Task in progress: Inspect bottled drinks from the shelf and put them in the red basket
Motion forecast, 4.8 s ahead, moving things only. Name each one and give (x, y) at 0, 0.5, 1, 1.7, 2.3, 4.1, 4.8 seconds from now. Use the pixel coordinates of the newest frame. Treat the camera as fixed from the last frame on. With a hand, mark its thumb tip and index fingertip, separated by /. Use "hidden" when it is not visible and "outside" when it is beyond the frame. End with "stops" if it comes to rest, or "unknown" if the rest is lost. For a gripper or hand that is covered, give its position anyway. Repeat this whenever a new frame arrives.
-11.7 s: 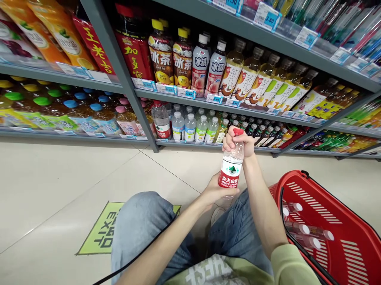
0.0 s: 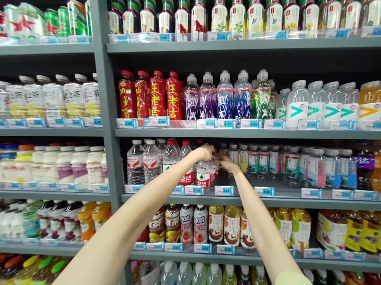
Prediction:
left hand: (215, 157)/(215, 152) (220, 159)/(215, 150) (221, 156)/(216, 150) (191, 174)/(190, 163) (211, 246)/(217, 232) unknown
right hand: (213, 158)/(211, 155) (213, 166)/(210, 155) (213, 175)/(209, 155) (211, 175)/(218, 163) (213, 237)/(209, 228) unknown

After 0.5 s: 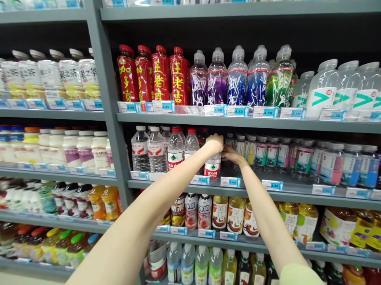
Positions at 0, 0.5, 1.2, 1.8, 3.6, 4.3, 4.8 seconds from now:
left hand: (227, 150)/(222, 141) (228, 147)/(222, 141) (197, 164)/(196, 153) (217, 236)/(223, 223) unknown
right hand: (219, 156)/(216, 146) (218, 166)/(215, 146) (217, 166)/(224, 154) (219, 228)/(215, 219) unknown

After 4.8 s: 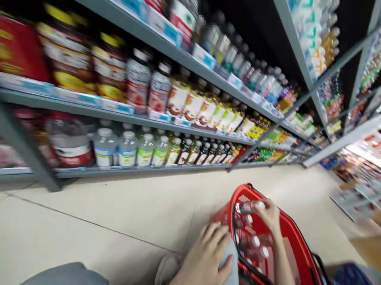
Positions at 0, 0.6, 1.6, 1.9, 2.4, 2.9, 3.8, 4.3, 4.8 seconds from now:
white-capped clear bottle with green label: (249, 207) (160, 181) (180, 196) (166, 202) (180, 198) (185, 199) (185, 193) (184, 195) (189, 199)
left hand: (233, 258)/(234, 237) (165, 198)/(138, 190) (157, 220)/(179, 221) (146, 229)/(171, 231) (155, 228)/(180, 226) (161, 228)/(184, 224) (172, 228)/(170, 205) (186, 226)/(176, 210) (191, 231)/(187, 226)
right hand: (255, 202)/(257, 202) (180, 158)/(180, 153) (200, 160)/(175, 166) (186, 162)/(156, 171) (193, 162)/(169, 169) (197, 162)/(173, 171) (204, 162)/(186, 165) (204, 160)/(188, 161) (203, 162)/(187, 167)

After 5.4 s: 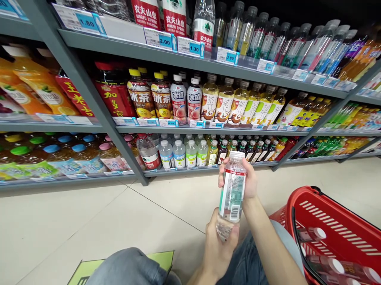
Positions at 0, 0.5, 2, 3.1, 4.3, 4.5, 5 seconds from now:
left hand: (238, 224)/(234, 220) (237, 222)/(234, 221) (245, 240)/(237, 223) (238, 224)/(227, 203) (233, 223)/(222, 201) (228, 217)/(217, 195) (230, 217)/(218, 194)
right hand: (242, 159)/(227, 163) (241, 157)/(227, 162) (249, 163)/(234, 169) (236, 164)/(228, 168) (231, 163)/(227, 167) (233, 160)/(230, 165) (228, 161)/(227, 165)

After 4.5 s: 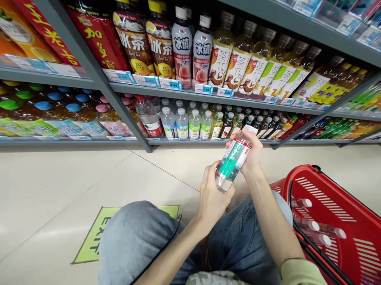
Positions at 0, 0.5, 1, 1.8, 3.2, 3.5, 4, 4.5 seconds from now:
white-capped clear bottle with green label: (234, 158) (234, 159) (241, 165) (241, 166) (235, 163) stops
left hand: (230, 183)/(222, 163) (232, 183)/(222, 162) (249, 200)/(241, 182) (256, 199)/(244, 184) (238, 190)/(229, 175) (234, 188)/(224, 168) (233, 189)/(224, 168) (234, 192)/(226, 170)
right hand: (243, 129)/(239, 134) (238, 130)/(235, 134) (252, 138)/(242, 140) (244, 139)/(237, 141) (232, 136)/(232, 140) (233, 136)/(233, 140) (232, 136)/(232, 140) (230, 137)/(231, 139)

